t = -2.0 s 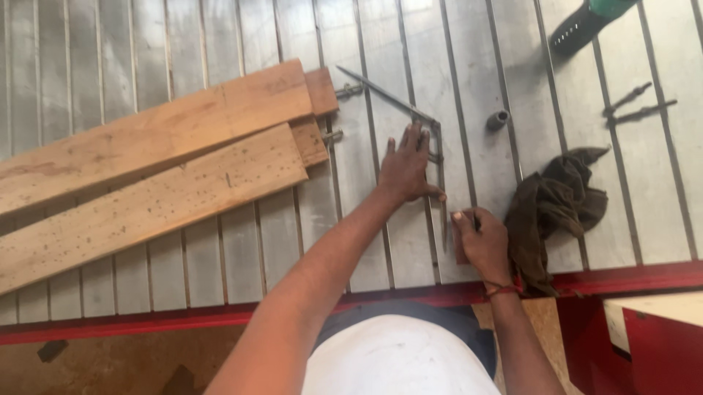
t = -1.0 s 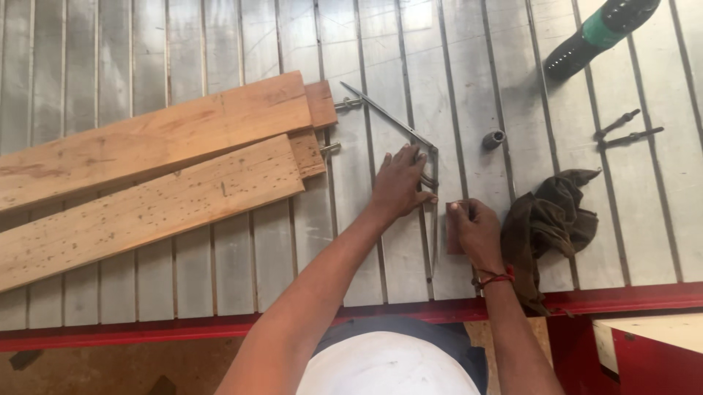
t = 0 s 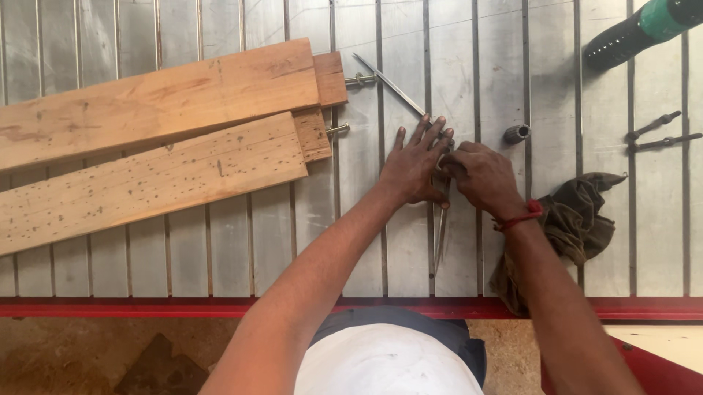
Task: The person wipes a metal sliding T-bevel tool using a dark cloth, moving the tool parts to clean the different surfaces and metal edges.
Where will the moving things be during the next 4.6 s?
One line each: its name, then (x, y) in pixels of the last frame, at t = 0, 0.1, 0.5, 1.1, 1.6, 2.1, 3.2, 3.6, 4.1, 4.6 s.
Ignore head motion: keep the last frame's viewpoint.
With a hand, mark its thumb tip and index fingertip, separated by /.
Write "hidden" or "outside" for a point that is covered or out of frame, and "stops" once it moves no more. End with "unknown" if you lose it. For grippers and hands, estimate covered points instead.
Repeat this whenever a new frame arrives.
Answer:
metal wing divider (hinged two-legged tool): (448, 151) (447, 149) (454, 151) (458, 157) (455, 161) (453, 164) (445, 135) (445, 138) (445, 132) (444, 128)
small piece of brown sandpaper: (448, 163) (447, 164) (479, 180) (469, 232) (462, 231) (463, 239) (461, 230) (466, 233) (462, 236) (461, 222)
left hand: (446, 211)/(449, 131) (444, 211)/(448, 131) (451, 216)/(455, 133) (451, 213)/(459, 139) (454, 217)/(460, 139) (452, 217)/(457, 147) (446, 204)/(455, 125) stops
right hand: (447, 166)/(446, 167) (446, 167)/(448, 167) (482, 168)/(483, 164) (462, 228)/(468, 223) (453, 229)/(463, 225) (448, 239)/(462, 238) (446, 230)/(453, 227) (453, 233)/(460, 231) (447, 227)/(454, 226) (447, 221)/(453, 220)

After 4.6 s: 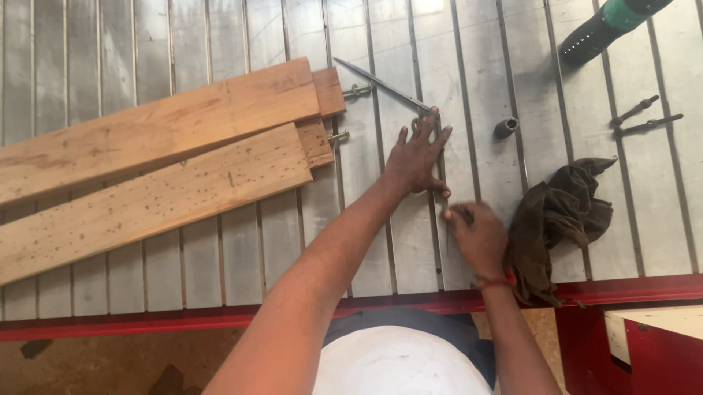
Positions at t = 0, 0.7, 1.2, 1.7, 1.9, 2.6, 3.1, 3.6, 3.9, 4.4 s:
small piece of brown sandpaper: (460, 214) (463, 211) (462, 212) (460, 231) (462, 228) (465, 225) (464, 215) (465, 202) (467, 207) (462, 220)

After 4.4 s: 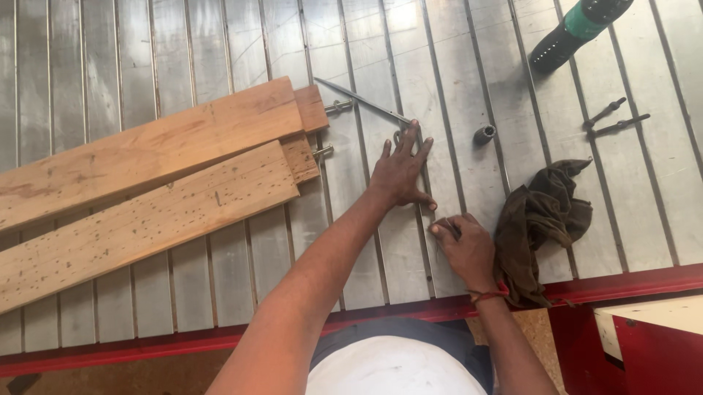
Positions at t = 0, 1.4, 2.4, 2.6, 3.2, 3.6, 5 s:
small piece of brown sandpaper: (447, 227) (455, 228) (459, 236) (450, 222) (449, 226) (442, 183) (449, 202)
left hand: (434, 211)/(429, 136) (434, 211)/(431, 138) (433, 213)/(430, 140) (433, 210)/(430, 138) (431, 174)/(426, 121) (434, 166)/(422, 128) (433, 160)/(423, 119)
right hand: (434, 227)/(443, 227) (442, 220)/(456, 224) (444, 225)/(457, 231) (435, 225)/(448, 228) (436, 225)/(447, 227) (434, 186)/(444, 187) (433, 200)/(445, 205)

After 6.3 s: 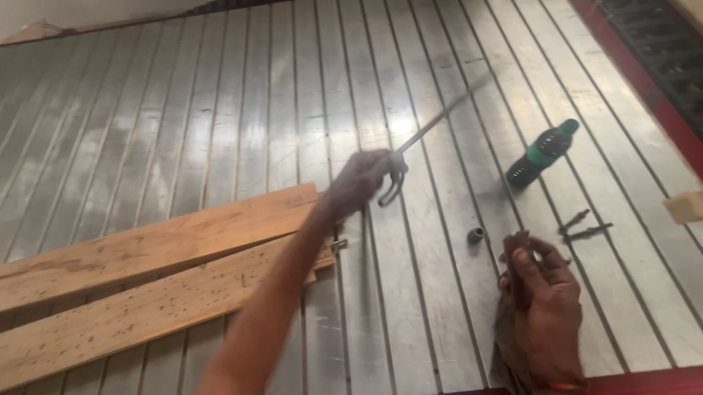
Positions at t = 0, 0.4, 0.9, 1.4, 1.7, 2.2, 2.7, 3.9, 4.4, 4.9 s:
metal wing divider (hinged two-legged tool): (394, 167) (380, 229) (382, 233) (385, 235) (385, 234) (385, 242) (381, 235) (386, 261) (393, 258) (400, 259)
small piece of brown sandpaper: (516, 250) (426, 227) (433, 147) (401, 201) (425, 163) (402, 204) (415, 163) (398, 211) (405, 201) (433, 154)
left hand: (397, 159)/(401, 174) (379, 213)/(398, 207) (384, 218)/(395, 204) (390, 219)/(400, 206) (390, 218)/(400, 203) (390, 224)/(399, 212) (383, 217)/(392, 202) (391, 224)/(409, 213) (391, 260)/(407, 213) (395, 261)/(416, 212)
right hand: (519, 250)/(519, 240) (426, 232)/(440, 221) (435, 151)/(447, 145) (407, 194)/(422, 192) (422, 169)/(439, 172) (407, 192)/(427, 193) (417, 164)/(435, 164) (402, 216)/(408, 202) (405, 201)/(417, 196) (437, 154)/(443, 150)

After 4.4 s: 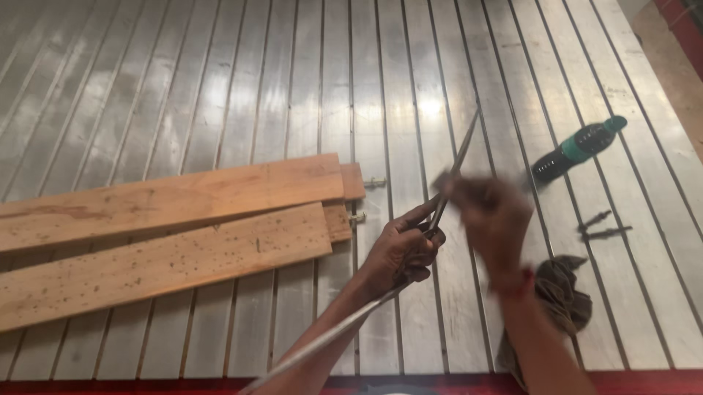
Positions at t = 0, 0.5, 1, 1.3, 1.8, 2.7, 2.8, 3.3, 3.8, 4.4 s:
metal wing divider (hinged two-legged tool): (426, 239) (432, 242) (437, 239) (438, 240) (443, 251) (435, 232) (429, 242) (444, 250) (457, 251) (467, 211)
small piece of brown sandpaper: (446, 182) (478, 138) (457, 199) (471, 166) (466, 196) (454, 186) (478, 125) (516, 101) (488, 153) (487, 136)
left hand: (426, 241)/(443, 196) (429, 243)/(450, 197) (435, 239)/(455, 201) (435, 240)/(455, 194) (437, 255)/(464, 206) (426, 240)/(448, 196) (427, 246)/(447, 198) (438, 244)/(460, 209) (439, 221)/(488, 229) (484, 253)/(461, 185)
right hand: (447, 182)/(459, 179) (484, 138)/(489, 135) (465, 187)/(470, 189) (476, 169)/(483, 165) (481, 184)/(488, 180) (456, 190)/(465, 187) (483, 123)/(487, 124) (510, 109)/(514, 108) (508, 149)/(484, 161) (500, 126)/(480, 137)

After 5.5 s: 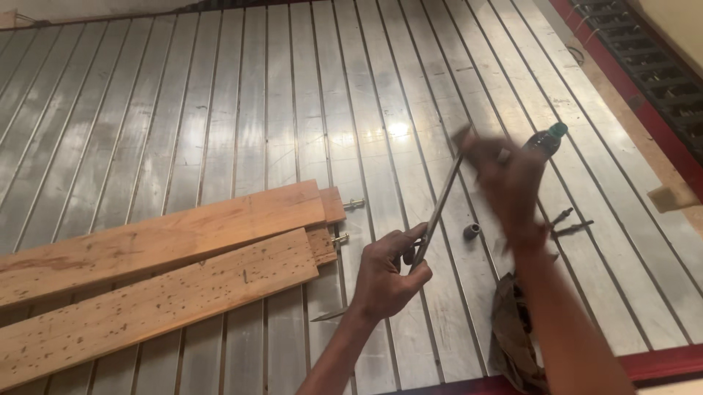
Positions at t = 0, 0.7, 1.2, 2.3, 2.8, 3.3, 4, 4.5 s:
metal wing divider (hinged two-legged tool): (423, 244) (419, 246) (418, 249) (402, 234) (409, 237) (409, 244) (408, 249) (397, 246)
small piece of brown sandpaper: (464, 138) (448, 145) (486, 114) (482, 126) (430, 189) (427, 194) (423, 207) (540, 169)
left hand: (423, 266)/(427, 226) (422, 264)/(428, 226) (417, 269)/(423, 231) (389, 217)/(416, 204) (399, 222)/(424, 208) (398, 224)/(426, 213) (400, 233)/(424, 221) (384, 224)/(411, 222)
right hand: (468, 133)/(463, 143) (460, 148)/(458, 149) (485, 104)/(482, 107) (484, 136)/(483, 142) (450, 178)/(451, 173) (438, 194)/(442, 199) (429, 213)/(438, 218) (555, 160)/(532, 161)

